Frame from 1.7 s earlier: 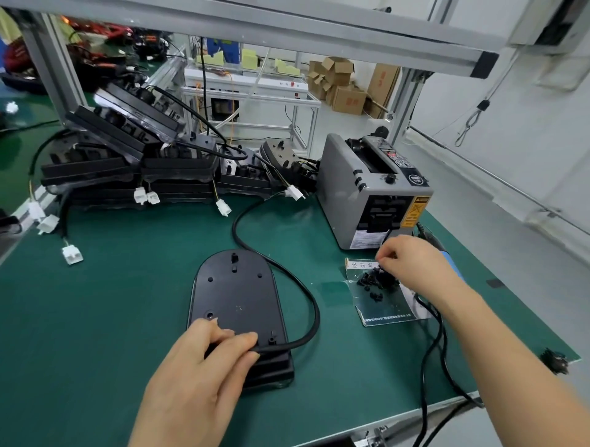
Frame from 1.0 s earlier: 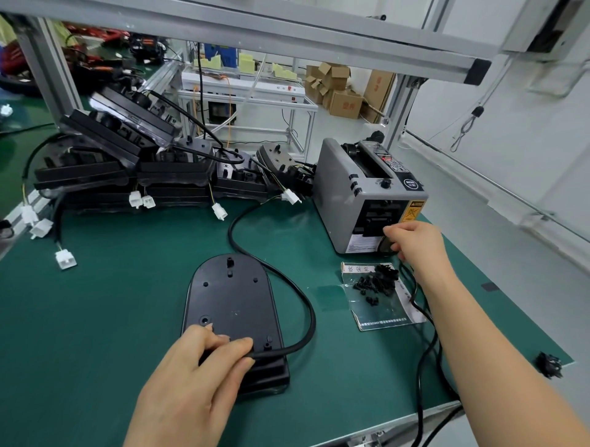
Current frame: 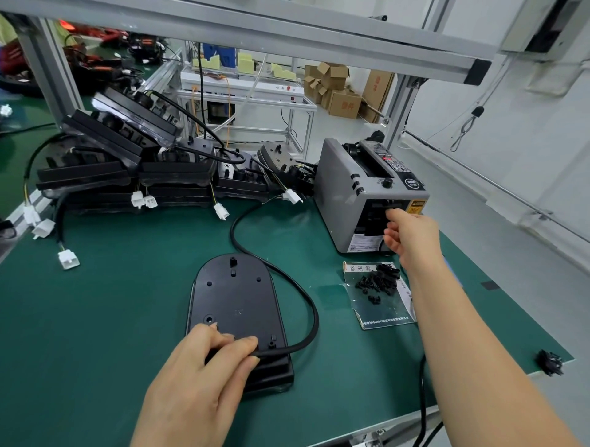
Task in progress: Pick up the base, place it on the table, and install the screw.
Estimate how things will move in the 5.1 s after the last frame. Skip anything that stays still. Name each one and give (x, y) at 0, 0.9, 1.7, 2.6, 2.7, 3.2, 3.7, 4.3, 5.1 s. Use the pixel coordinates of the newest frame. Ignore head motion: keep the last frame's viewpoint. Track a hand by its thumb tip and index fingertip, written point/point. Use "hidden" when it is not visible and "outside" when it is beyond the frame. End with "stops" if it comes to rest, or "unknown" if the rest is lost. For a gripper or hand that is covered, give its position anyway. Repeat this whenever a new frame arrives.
black plastic base with cable: (239, 323) (237, 324) (232, 327) (234, 328) (235, 327) (234, 326) (237, 328) (239, 327) (264, 337)
small piece of tape: (388, 213) (352, 227) (209, 323) (211, 316) (211, 317) (209, 317) hidden hidden (235, 343)
left hand: (253, 356)/(258, 339) (253, 357)/(257, 344) (198, 331)/(193, 290) (182, 339)/(205, 320) (169, 350)/(206, 325) (153, 347)/(199, 313) (161, 351)/(205, 315) (214, 309)/(191, 341) (213, 240)/(213, 234)
right hand: (388, 212)/(393, 217) (356, 225)/(358, 231) (212, 318)/(216, 320) (211, 310)/(217, 314) (210, 310)/(216, 314) (233, 291)/(221, 295) (250, 302)/(225, 296) (278, 286)/(299, 270) (253, 272)/(241, 278)

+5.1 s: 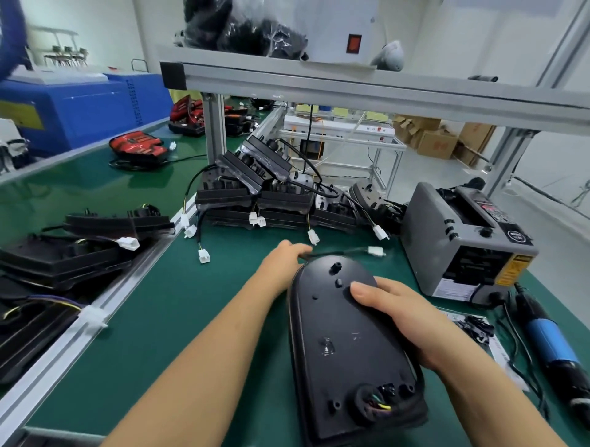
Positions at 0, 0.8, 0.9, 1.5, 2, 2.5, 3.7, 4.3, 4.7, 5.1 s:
black plastic base with cable: (352, 348) (324, 274) (319, 272) (247, 242) (110, 152) (128, 191) (133, 195) (146, 197) stops
black plastic base with cable: (267, 158) (267, 158) (267, 158) (267, 158) (267, 158) (267, 158) (267, 158) (276, 159) (272, 162) (284, 143)
small piece of tape: (327, 347) (312, 271) (307, 271) hidden hidden hidden hidden hidden hidden hidden
left hand: (307, 260)/(306, 255) (297, 283)/(301, 266) (298, 299)/(300, 273) (251, 269)/(254, 253) (134, 154)/(127, 165) (127, 173)/(105, 185) (166, 203)/(150, 181) (251, 162)/(281, 125) (248, 157)/(265, 133) (256, 143)/(269, 122)
right hand: (351, 290)/(337, 294) (332, 235)/(327, 243) (325, 234)/(319, 243) (320, 234)/(306, 238) (318, 290)/(313, 275) (317, 296)/(312, 279) (317, 295)/(314, 277) (317, 293)/(314, 276) (317, 295)/(309, 289) (319, 293)/(308, 285)

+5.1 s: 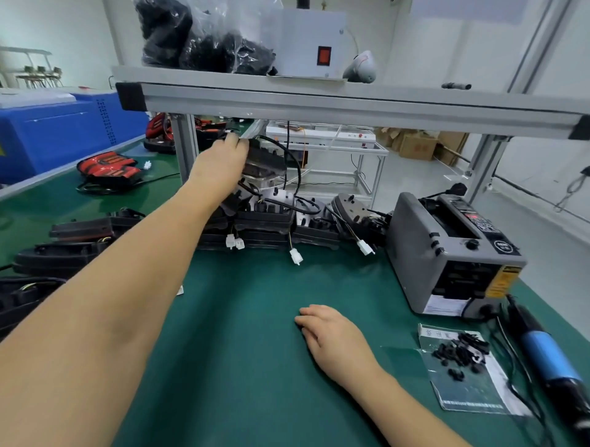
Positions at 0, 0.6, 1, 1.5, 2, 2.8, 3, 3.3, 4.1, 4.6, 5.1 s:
black plastic base with cable: (256, 161) (285, 232) (311, 353) (311, 376) (311, 377) (313, 374) (317, 380) stops
small black cable clamp: hidden hidden hidden hidden hidden hidden hidden hidden (426, 329) (343, 378) (339, 386)
left hand: (226, 162)/(239, 139) (258, 254)/(251, 216) (284, 389)/(288, 351) outside/(291, 422) (319, 422)/(324, 393) (312, 420)/(328, 426) (325, 429)/(330, 418) (321, 427)/(331, 428) (323, 418)/(329, 426) (343, 392)/(333, 380) (331, 383)/(331, 387)
right hand: (303, 321)/(291, 311) (309, 337)/(301, 316) (372, 329)/(338, 331) (343, 381)/(328, 372) (344, 355)/(342, 370) (343, 396)/(369, 413) (353, 389)/(366, 419) (489, 341)/(474, 340) (438, 332)/(422, 326) (343, 382)/(343, 370) (338, 387)/(342, 386)

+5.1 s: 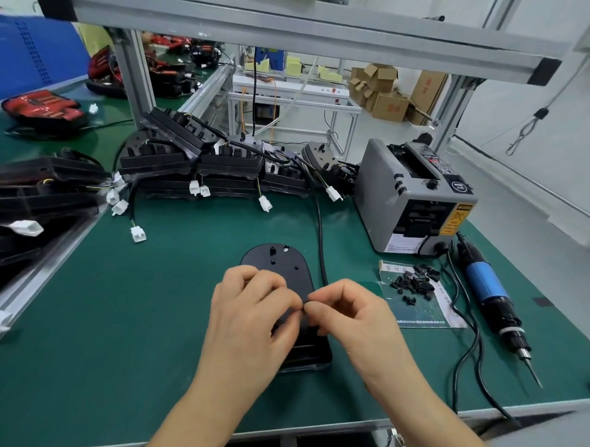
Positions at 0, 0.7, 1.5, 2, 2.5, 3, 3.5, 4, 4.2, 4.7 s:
small black cable clamp: (303, 307) (297, 327) (293, 328) (297, 323) (297, 324) (298, 330) (301, 330) (299, 329) stops
small black screw: hidden hidden hidden hidden hidden hidden hidden (397, 287) (386, 283) (309, 317)
left hand: (296, 304)/(296, 309) (286, 342)/(287, 334) (283, 334)/(284, 335) (286, 333)/(285, 334) (298, 329)/(296, 329) (303, 339)/(297, 339) (299, 337)/(293, 341) stops
right hand: (303, 308)/(306, 306) (303, 321)/(304, 318) (297, 336)/(302, 329) (297, 324)/(309, 321) (297, 329)/(301, 333) (295, 322)/(306, 337) (364, 282)/(364, 287) (401, 282)/(401, 286) (392, 278)/(394, 282) (305, 315)/(310, 310)

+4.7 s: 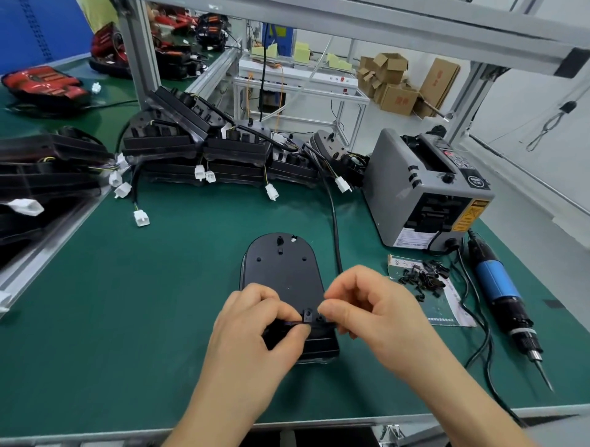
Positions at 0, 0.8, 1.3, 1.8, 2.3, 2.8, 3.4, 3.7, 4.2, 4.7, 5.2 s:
small black cable clamp: (309, 317) (308, 318) (304, 321) (298, 321) (296, 320) (299, 322) (299, 325) (299, 324) (296, 322) (295, 324) (300, 322)
small black screw: (319, 311) (314, 312) (306, 315) (305, 316) (302, 314) (303, 315) hidden hidden hidden hidden hidden
left hand: (304, 329)/(302, 332) (308, 332)/(304, 328) (310, 330)/(304, 324) (286, 325)/(293, 330) (284, 327)/(294, 329) (271, 339)/(291, 330) (274, 336)/(290, 331) (278, 337)/(292, 331) (282, 323)/(291, 328) (280, 328)/(290, 331) (298, 325)/(301, 314)
right hand: (315, 308)/(321, 303) (312, 313)/(312, 314) (302, 313)/(306, 317) (301, 316)/(308, 319) (299, 314)/(303, 314) (302, 316)/(304, 315) (293, 313)/(299, 312) (298, 314)/(304, 313) (298, 315)/(305, 311) (291, 314)/(300, 309) (300, 316)/(301, 312)

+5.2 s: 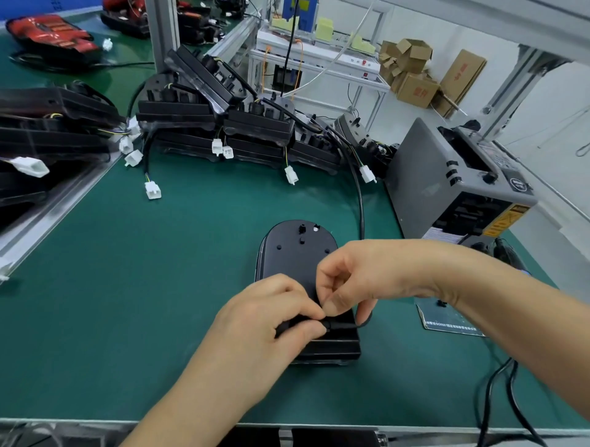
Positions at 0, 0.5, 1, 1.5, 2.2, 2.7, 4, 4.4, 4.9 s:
black plastic base with cable: (305, 291) (309, 291) (311, 291) (312, 292) (318, 295) (320, 294) (314, 292) stops
blue and black electric screwdriver: (510, 257) (510, 257) (510, 257) (510, 257) (510, 257) (510, 257) (484, 167) (426, 179) (415, 178)
left hand: (326, 325)/(328, 314) (327, 328)/(326, 329) (305, 331)/(315, 334) (309, 334)/(319, 327) (328, 326)/(324, 328) (328, 329)/(331, 328) (328, 325)/(325, 331) (321, 325)/(324, 329) (320, 326)/(322, 328)
right hand: (323, 313)/(324, 309) (320, 314)/(325, 308) (321, 313)/(327, 307) (317, 312)/(325, 305) (341, 282)/(340, 286) (535, 268)/(535, 271) (501, 110)/(479, 115) (426, 128)/(423, 122) (413, 126)/(411, 118)

